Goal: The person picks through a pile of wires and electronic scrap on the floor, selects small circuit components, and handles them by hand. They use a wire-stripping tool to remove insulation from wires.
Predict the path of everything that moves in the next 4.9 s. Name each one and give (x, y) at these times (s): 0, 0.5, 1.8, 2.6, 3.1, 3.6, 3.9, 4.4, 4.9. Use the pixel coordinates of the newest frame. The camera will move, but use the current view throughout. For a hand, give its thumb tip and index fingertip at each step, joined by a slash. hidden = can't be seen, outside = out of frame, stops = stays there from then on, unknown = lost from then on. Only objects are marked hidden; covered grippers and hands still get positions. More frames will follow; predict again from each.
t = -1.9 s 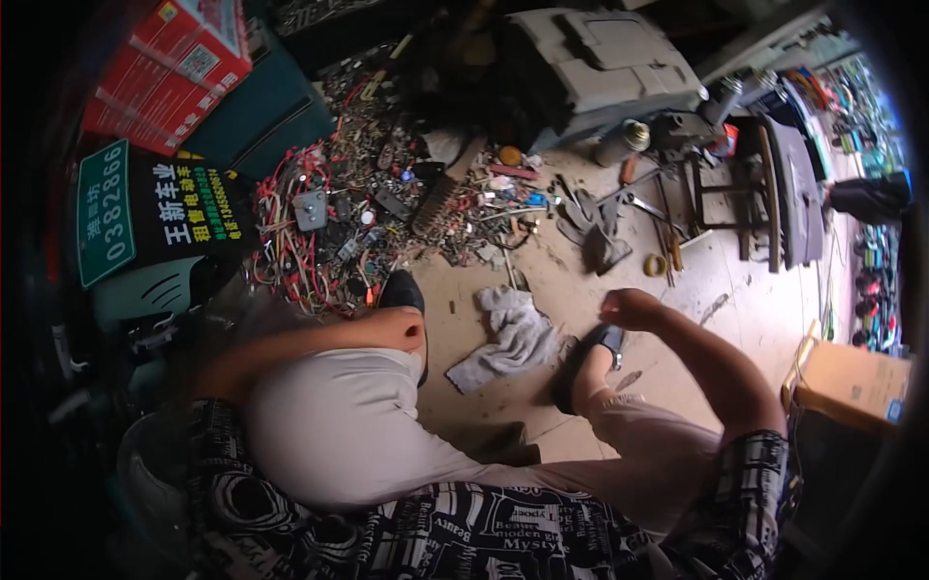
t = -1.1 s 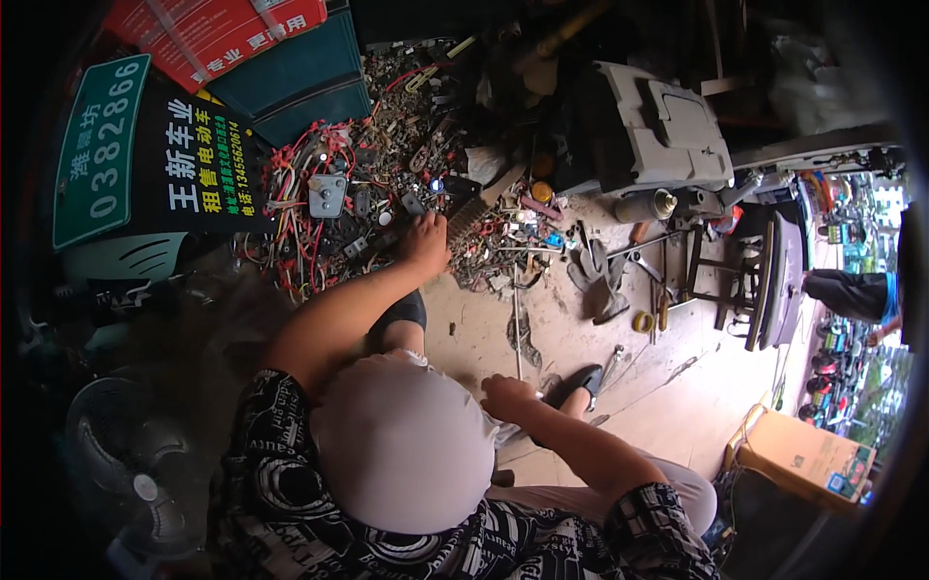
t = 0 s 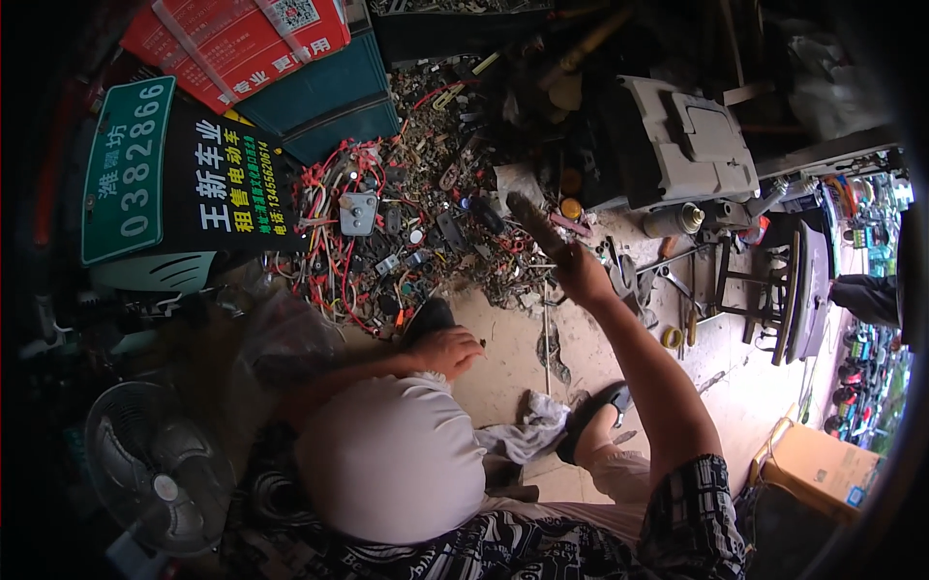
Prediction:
wooden-handled wire brush: (540, 232) (550, 310) (632, 348) (627, 349) (627, 346) (632, 346) stops
small clear plastic bag: (517, 181) (533, 255) (484, 362) stops
left hand: (475, 358)/(480, 351) (471, 359)/(469, 361) (476, 352)/(478, 351) (425, 229)/(447, 220) (422, 180)/(422, 173) (435, 231)/(442, 228) (441, 180)/(441, 175) (439, 251)/(454, 245) (434, 245)/(441, 241)
right hand: (556, 264)/(564, 256) (572, 326)/(578, 326) (649, 358)/(656, 361) (647, 366)/(647, 361) (649, 358)/(650, 353) (653, 357)/(656, 351) stops

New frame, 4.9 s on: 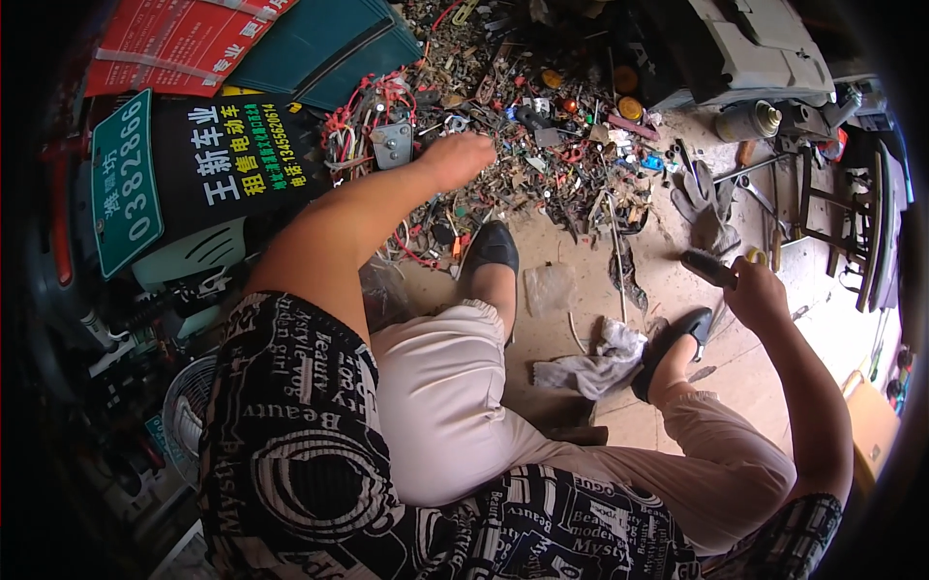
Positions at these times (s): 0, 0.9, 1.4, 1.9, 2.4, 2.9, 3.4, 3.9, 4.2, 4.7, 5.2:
left hand: (479, 166)/(486, 161) (478, 167)/(477, 161) (466, 165)/(467, 170) (432, 251)/(433, 244) (423, 221)/(414, 216) (417, 194)/(416, 187) (419, 227)/(422, 222) (433, 220)/(429, 217) (468, 182)/(467, 191) (499, 165)/(503, 176) (502, 185)/(506, 176)
right hand: (733, 287)/(738, 279) (731, 295)/(738, 280) (730, 291)/(737, 278) (731, 292)/(737, 279) (728, 282)/(733, 275) (731, 289)/(736, 275) (728, 297)/(735, 282) (730, 296)/(737, 287) (729, 297)/(737, 284) (721, 313)/(732, 296) (723, 301)/(733, 287)

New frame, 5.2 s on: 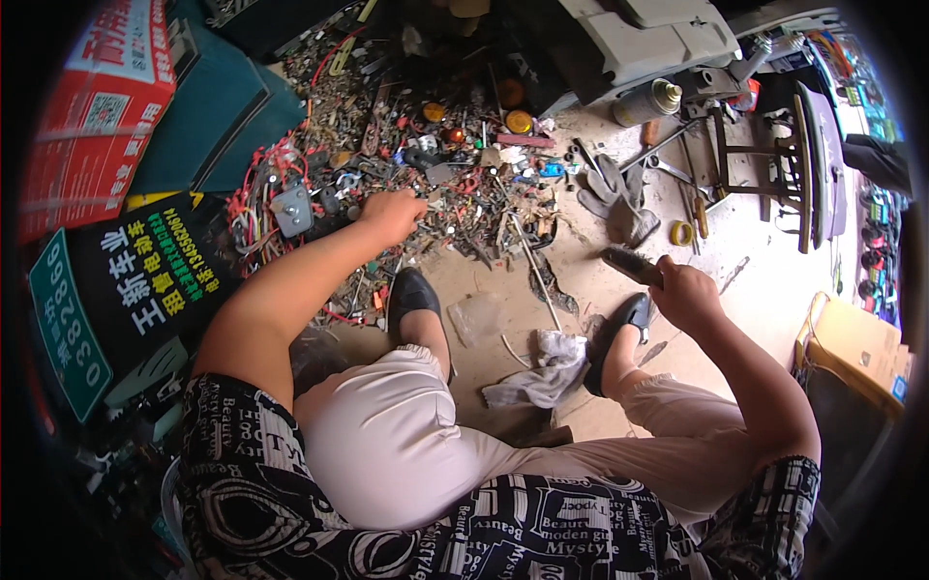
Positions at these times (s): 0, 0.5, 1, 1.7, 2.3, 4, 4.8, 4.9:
wooden-handled wire brush: (636, 268) (637, 276) (603, 259) (643, 206) (633, 216) stops
long thin metal rod: (536, 271) (536, 271) (536, 271) (536, 271) (536, 271) (594, 247) (622, 255) (609, 264)
left hand: (412, 227)/(415, 217) (414, 216)/(414, 205) (439, 288)/(443, 300) (479, 326)/(471, 323) (474, 320)/(464, 319) stops
right hand: (656, 290)/(664, 273) (648, 305)/(661, 285) (604, 307)/(611, 305) (619, 249)/(642, 235) (521, 294)/(513, 280) (575, 252)/(568, 250) (603, 258)/(600, 268) (610, 249)/(629, 247)

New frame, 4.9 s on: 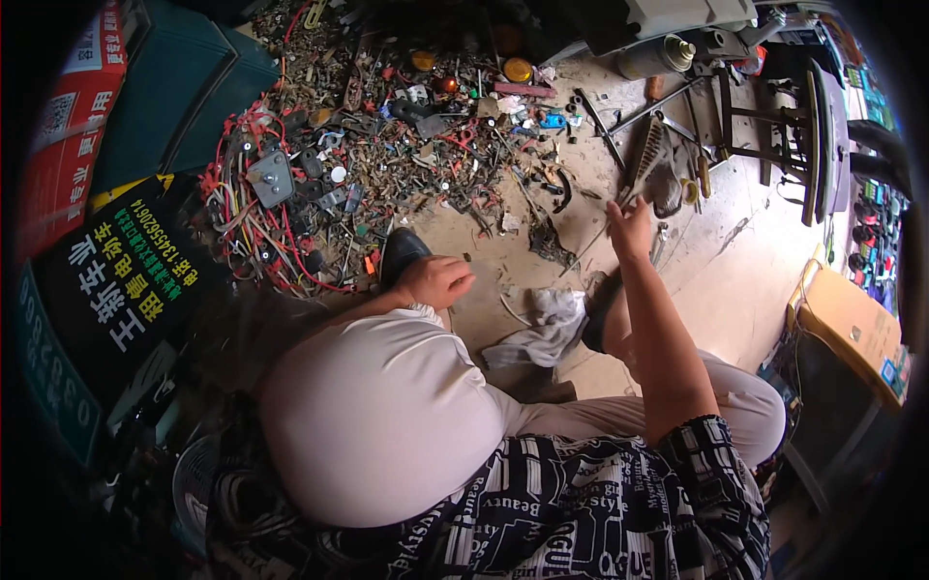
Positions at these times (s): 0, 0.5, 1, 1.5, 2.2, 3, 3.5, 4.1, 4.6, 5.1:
long thin metal rod: (611, 220) (598, 195) stops
left hand: (470, 279)/(463, 279) (471, 279)/(465, 278) (472, 280)/(461, 280) (475, 282)/(465, 281) (473, 281)/(463, 280) (473, 281)/(466, 280) (477, 278)/(468, 277) (475, 282)/(462, 281) (474, 280)/(463, 279) (446, 211)/(475, 234)
right hand: (608, 202)/(627, 201) (496, 235)/(505, 232) (540, 217)/(549, 223) (460, 201)/(472, 197) (485, 217)/(484, 215) (491, 231)/(482, 227) (504, 238)/(501, 238) (457, 181)/(456, 159) (501, 211)/(504, 195) (469, 260)/(478, 240)

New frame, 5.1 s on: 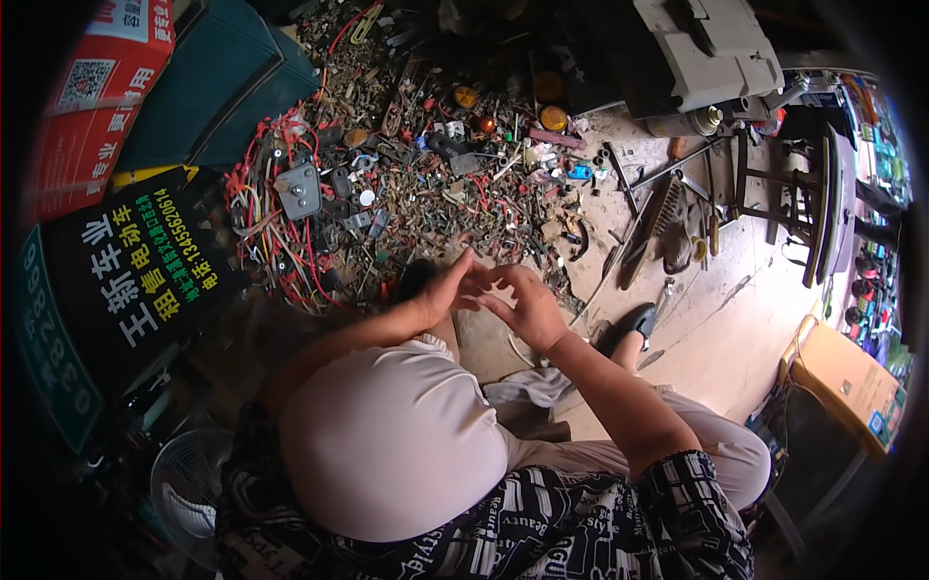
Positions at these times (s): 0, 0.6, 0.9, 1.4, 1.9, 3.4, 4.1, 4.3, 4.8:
left hand: (467, 247)/(491, 273) (498, 318)/(487, 317) (499, 303)/(491, 306) (492, 290)/(488, 301) (493, 298)/(487, 298) (491, 302)/(491, 296) (496, 301)/(487, 302) stops
right hand: (485, 299)/(496, 280) (516, 236)/(511, 212) (525, 273)/(525, 247) (534, 270)/(530, 253) (535, 221)/(533, 210) (470, 270)/(452, 237) (496, 216)/(491, 187) (499, 204)/(494, 192) (488, 213)/(489, 206)

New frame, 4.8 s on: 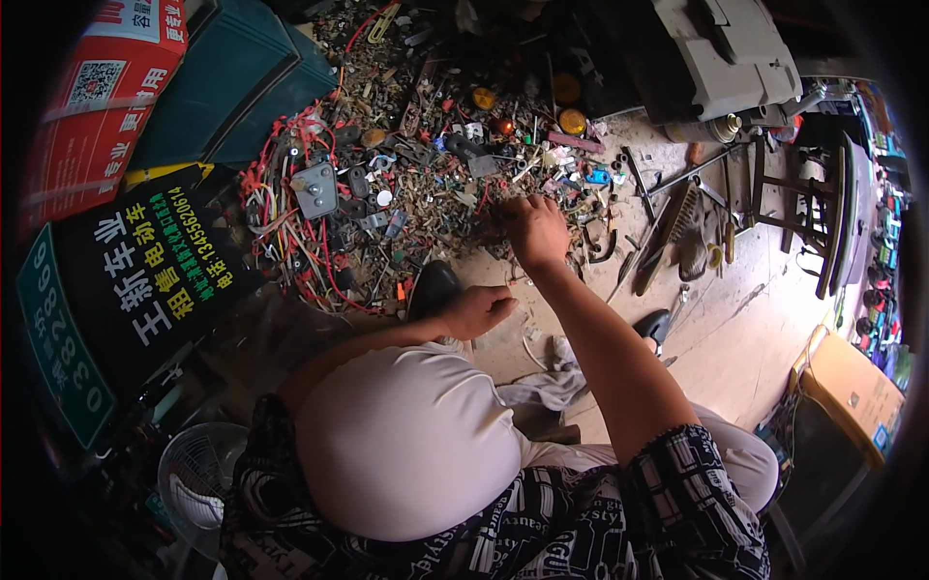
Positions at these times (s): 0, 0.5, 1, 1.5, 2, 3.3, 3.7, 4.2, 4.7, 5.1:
round amber lens: (483, 99) (483, 99) (483, 99) (483, 99) (483, 99) hidden (519, 210) (523, 220) (526, 228) (529, 235)
black oblong plastic part: (460, 146) (460, 146) (460, 146) (460, 146) (461, 153) (469, 218) stops
right hand: (510, 217)/(510, 209) (521, 227)/(530, 213) (522, 227)/(530, 214) (515, 210)/(524, 195) (471, 183)/(481, 136) (528, 162)/(520, 142) (514, 166)/(501, 146) (519, 199)/(514, 189) (469, 184)/(475, 176) (455, 122)/(452, 91)

